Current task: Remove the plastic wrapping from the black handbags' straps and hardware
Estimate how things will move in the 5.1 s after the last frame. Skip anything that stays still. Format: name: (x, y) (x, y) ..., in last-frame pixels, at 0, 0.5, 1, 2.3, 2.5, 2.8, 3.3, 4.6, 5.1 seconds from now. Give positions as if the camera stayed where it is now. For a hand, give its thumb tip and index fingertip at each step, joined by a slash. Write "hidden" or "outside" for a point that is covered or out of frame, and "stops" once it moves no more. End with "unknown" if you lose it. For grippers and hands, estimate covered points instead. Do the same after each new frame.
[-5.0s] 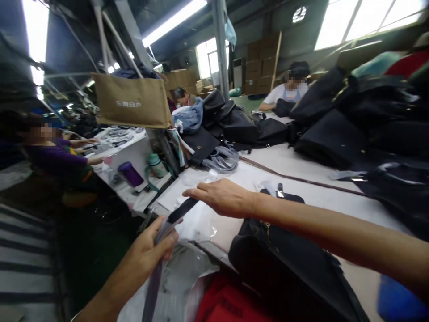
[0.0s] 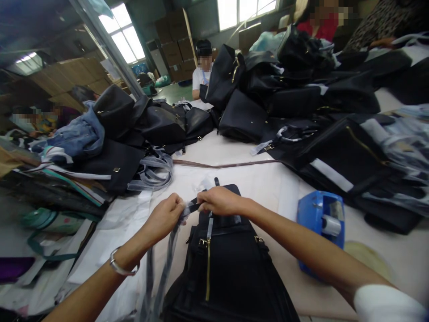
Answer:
black handbag with straps and gold zipper: (225, 268) (225, 261) (225, 261) (229, 267) (229, 266) (230, 264) (229, 264) (231, 284) (231, 287)
clear plastic strap sleeve: (170, 255) (174, 248) (178, 248) (184, 254) (185, 252) (186, 248) (187, 249) (174, 276) (161, 285)
left hand: (187, 202)/(184, 208) (188, 205)/(186, 211) (191, 204)/(189, 211) (201, 212)/(199, 218) (204, 211)/(200, 216) (208, 208)/(204, 213) (211, 210)/(206, 215) (212, 223)/(208, 233) outside/(145, 320)
right hand: (202, 209)/(202, 207) (206, 199)/(201, 199) (207, 203)/(203, 203) (219, 212)/(222, 211) (219, 210)/(223, 209) (222, 203)/(225, 205) (221, 204)/(226, 206) (207, 228)/(212, 228) (205, 234)/(211, 231)

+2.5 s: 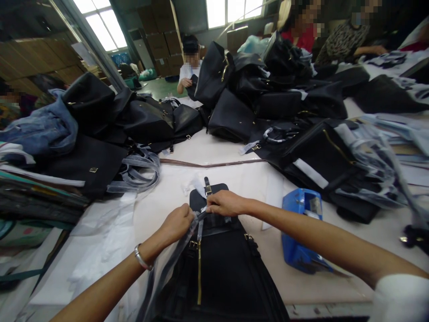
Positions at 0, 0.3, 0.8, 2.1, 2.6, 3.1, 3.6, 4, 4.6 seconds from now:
black handbag with straps and gold zipper: (220, 267) (221, 264) (221, 265) (223, 285) (223, 288) (219, 286) (220, 281) (220, 270) (221, 269)
clear plastic strap sleeve: (174, 256) (176, 253) (177, 253) (163, 284) (148, 296) (167, 270) (162, 277) (168, 272) (168, 263)
left hand: (194, 212)/(190, 218) (199, 209)/(195, 214) (202, 211)/(197, 216) (203, 224)/(199, 235) outside (151, 304)/(158, 289) (197, 229)/(201, 243) (200, 228)/(200, 242) (201, 221)/(196, 235)
right hand: (210, 210)/(214, 209) (213, 203)/(216, 204) (212, 204)/(217, 205) (198, 230)/(203, 229) (197, 236)/(202, 233) (202, 226)/(208, 224) (200, 228)/(200, 224) (207, 222)/(206, 220) (207, 218)/(205, 218)

